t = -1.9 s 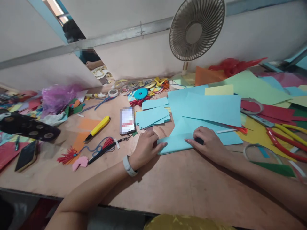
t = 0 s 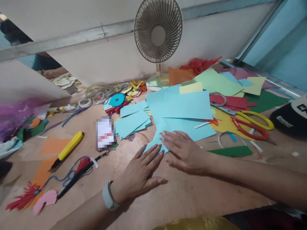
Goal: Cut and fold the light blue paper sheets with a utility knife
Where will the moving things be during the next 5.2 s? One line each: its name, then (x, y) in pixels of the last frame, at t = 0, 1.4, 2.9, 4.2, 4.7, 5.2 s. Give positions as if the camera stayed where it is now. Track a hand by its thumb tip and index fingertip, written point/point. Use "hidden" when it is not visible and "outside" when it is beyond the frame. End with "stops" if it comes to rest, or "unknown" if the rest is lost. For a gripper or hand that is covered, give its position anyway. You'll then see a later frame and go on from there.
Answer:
light blue paper sheet with creases: (162, 146) (156, 152) (159, 150) (161, 144) (162, 144) (158, 150)
red utility knife: (213, 122) (213, 122) hidden (196, 120) (198, 125) (184, 124)
left hand: (165, 183)/(168, 152) (148, 200)/(152, 164) (135, 177)/(145, 160) (166, 156)/(158, 140) (166, 155)/(158, 138) (165, 154)/(157, 141)
right hand: (168, 158)/(162, 141) (162, 198)/(152, 156) (194, 132)/(191, 124) (212, 119)/(202, 106) (201, 134)/(198, 131) (183, 129)/(190, 131)

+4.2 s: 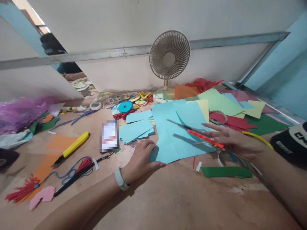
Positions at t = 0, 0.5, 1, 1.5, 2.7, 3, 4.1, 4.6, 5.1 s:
light blue paper sheet with creases: (162, 153) (163, 153) (158, 159) (157, 160) (158, 161) (157, 162) (156, 165) (160, 162) (161, 158)
red utility knife: (198, 135) (199, 140) (186, 136) (167, 136) (167, 136) (167, 136) (174, 147) stops
large light blue paper sheet: (191, 116) (188, 123) stops
left hand: (166, 166)/(159, 149) (165, 165)/(160, 147) (165, 164)/(158, 150) (160, 151)/(155, 153) (160, 151)/(155, 154) (160, 151)/(155, 154) (159, 151)/(155, 154) (154, 162)/(164, 157) (159, 171)/(168, 166)
right hand: (213, 135)/(204, 122) (202, 149)/(199, 146) (184, 142)/(191, 145) (166, 142)/(175, 140) (165, 142)/(175, 140) (166, 142)/(175, 140) (173, 156)/(182, 151) stops

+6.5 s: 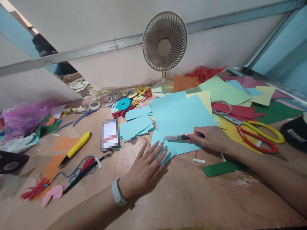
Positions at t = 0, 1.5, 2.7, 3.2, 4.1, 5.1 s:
light blue paper sheet with creases: (161, 150) (165, 150) (166, 149) (166, 148) (169, 146) (166, 150)
red utility knife: (186, 137) (189, 144) (188, 146) (188, 147) (192, 140) (190, 144)
left hand: (161, 165)/(169, 152) (162, 166)/(170, 153) (162, 166)/(169, 153) (163, 166)/(169, 153) (165, 154)/(171, 143) (161, 154)/(168, 143)
right hand: (188, 134)/(200, 140) (192, 144)/(186, 137) (192, 144)/(185, 141) (193, 146)/(186, 141) (197, 140)/(189, 135) (194, 144)/(186, 138)

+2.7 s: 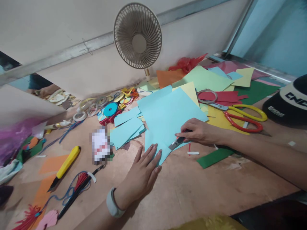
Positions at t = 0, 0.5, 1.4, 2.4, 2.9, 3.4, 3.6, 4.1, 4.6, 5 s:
red utility knife: (181, 141) (181, 142) (184, 134) (181, 139) (179, 142) (179, 144) (177, 146) (175, 149) (174, 154) (171, 157)
left hand: (158, 167)/(163, 152) (159, 167)/(163, 152) (159, 155)/(163, 141) (155, 155)/(161, 142) stops
right hand: (184, 139)/(177, 136) (185, 140)/(178, 137) (188, 134)/(180, 130) (186, 138)/(177, 134) (184, 141)/(176, 138) (184, 143)/(176, 140) (182, 145)/(175, 141) (181, 149)/(175, 145) (179, 152)/(173, 147) (177, 156)/(172, 150)

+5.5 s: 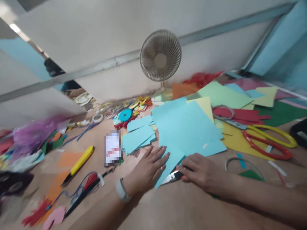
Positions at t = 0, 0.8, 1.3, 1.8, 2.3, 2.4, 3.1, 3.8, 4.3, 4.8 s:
light blue paper sheet with creases: (170, 162) (171, 162) (169, 163) (171, 162) (170, 168) (171, 167) (175, 160) (165, 156) (167, 165) (175, 175)
red utility knife: (177, 175) (176, 185) (207, 119) (236, 132) stops
light blue paper strip: hidden hidden hidden (175, 181) (177, 184) (179, 186) (211, 123) stops
left hand: (164, 167)/(171, 155) (163, 165)/(173, 153) (171, 178)/(162, 152) (167, 174)/(164, 172) (169, 179)/(168, 180) (168, 180)/(169, 175) (173, 176)/(171, 153) (150, 157)/(152, 141) (147, 157)/(143, 140) (157, 182)/(164, 173)
right hand: (181, 176)/(177, 169) (180, 191)/(175, 177) (207, 120)/(207, 119) (190, 164)/(180, 150) (187, 189)/(182, 177) (187, 182)/(185, 180) (186, 137)/(183, 133) (177, 166)/(167, 137) (188, 173)/(173, 176) (200, 178)/(182, 183)

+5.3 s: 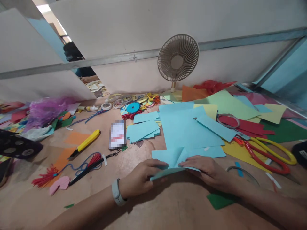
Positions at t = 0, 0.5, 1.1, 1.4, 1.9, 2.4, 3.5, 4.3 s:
light blue paper sheet with creases: (174, 164) (174, 162) (172, 159) (171, 158) (171, 159) (171, 158) (172, 158) (175, 159)
left hand: (166, 180)/(171, 175) (163, 169)/(166, 170) (158, 162)/(150, 167) (158, 159)/(150, 166) (158, 159)/(150, 166) (158, 158)/(150, 162) (162, 169)/(175, 166) (157, 171)/(173, 170)
right hand: (190, 170)/(178, 168) (186, 178)/(174, 168) (184, 155)/(192, 160) (186, 154)/(192, 160) (186, 153)/(193, 160) (186, 154)/(192, 160) (184, 162)/(174, 160) (200, 170)/(180, 163)

